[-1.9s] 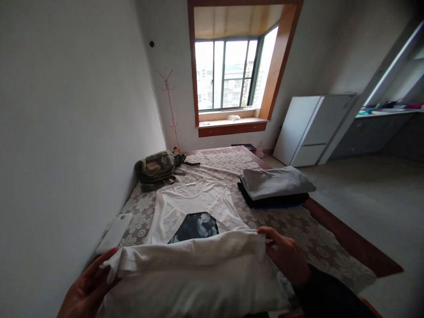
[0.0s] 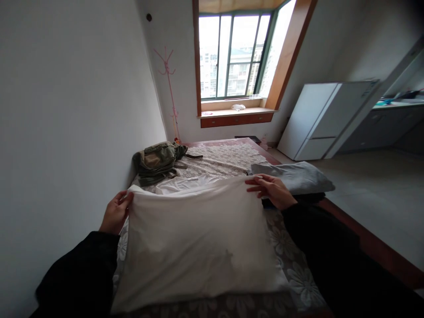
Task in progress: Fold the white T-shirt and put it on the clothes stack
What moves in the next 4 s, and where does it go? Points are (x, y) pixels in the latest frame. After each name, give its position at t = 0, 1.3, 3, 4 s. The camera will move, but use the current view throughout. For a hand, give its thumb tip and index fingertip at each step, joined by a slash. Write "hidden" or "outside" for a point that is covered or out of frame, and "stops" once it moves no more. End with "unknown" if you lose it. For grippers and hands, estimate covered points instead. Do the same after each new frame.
white T-shirt: (197, 243) (198, 226) (203, 230) (200, 221)
right hand: (252, 178)/(252, 180) (267, 265)/(267, 265) (284, 203)/(286, 207) (239, 191)/(237, 194)

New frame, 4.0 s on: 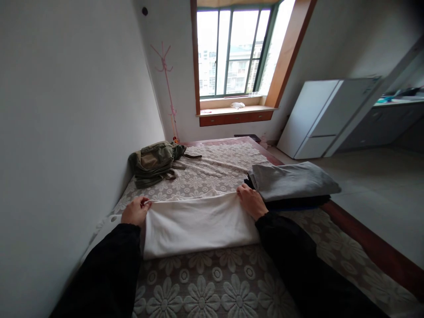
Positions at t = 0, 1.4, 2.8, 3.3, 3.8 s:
white T-shirt: (199, 226) (199, 225) hidden (208, 267) (210, 261)

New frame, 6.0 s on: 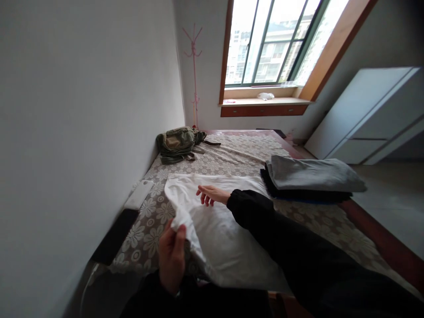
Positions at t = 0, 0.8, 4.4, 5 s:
white T-shirt: (222, 231) (245, 227) (246, 238) (244, 234)
left hand: (186, 227)/(190, 239) (290, 295)/(290, 282) (227, 279)/(235, 279) (221, 282)/(223, 283)
right hand: (197, 185)/(197, 197) (246, 202)/(235, 184) (259, 191)/(250, 178) (297, 276)/(302, 282)

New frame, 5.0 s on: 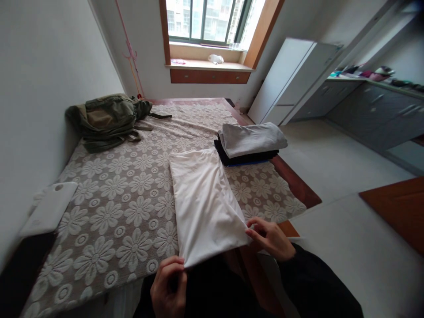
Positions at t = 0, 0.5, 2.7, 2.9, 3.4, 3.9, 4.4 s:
white T-shirt: (204, 205) (206, 206) (216, 225) (214, 211) (208, 204) stops
right hand: (245, 230)/(247, 231) (247, 237)/(253, 245) (264, 235)/(258, 236) (245, 193)/(245, 197) (224, 175)/(226, 179) (224, 175)/(228, 178) (212, 198)/(208, 182)

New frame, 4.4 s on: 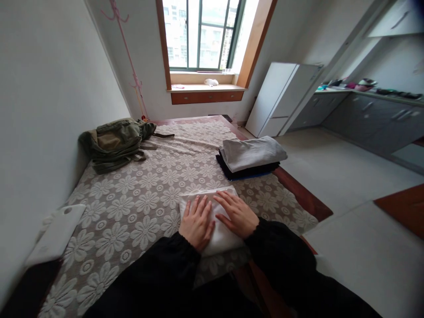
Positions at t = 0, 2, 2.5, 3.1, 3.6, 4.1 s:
white T-shirt: (214, 221) (224, 256) (227, 263) (224, 242) (215, 224) (213, 223)
right hand: (218, 215)/(213, 199) outside outside (260, 226)/(254, 222) (245, 217)/(242, 209) (229, 204)/(232, 194)

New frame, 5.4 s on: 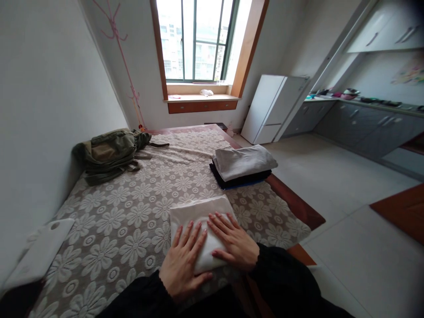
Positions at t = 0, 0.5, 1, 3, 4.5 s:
white T-shirt: (204, 230) (205, 234) (205, 230) (244, 159) (245, 161)
left hand: (212, 275)/(210, 232) (182, 281)/(200, 249) (176, 275)/(194, 247) (231, 184)/(234, 172) (193, 222)/(193, 210)
right hand: (212, 257)/(206, 223) (237, 260)/(220, 235) (237, 232)/(229, 229) unknown

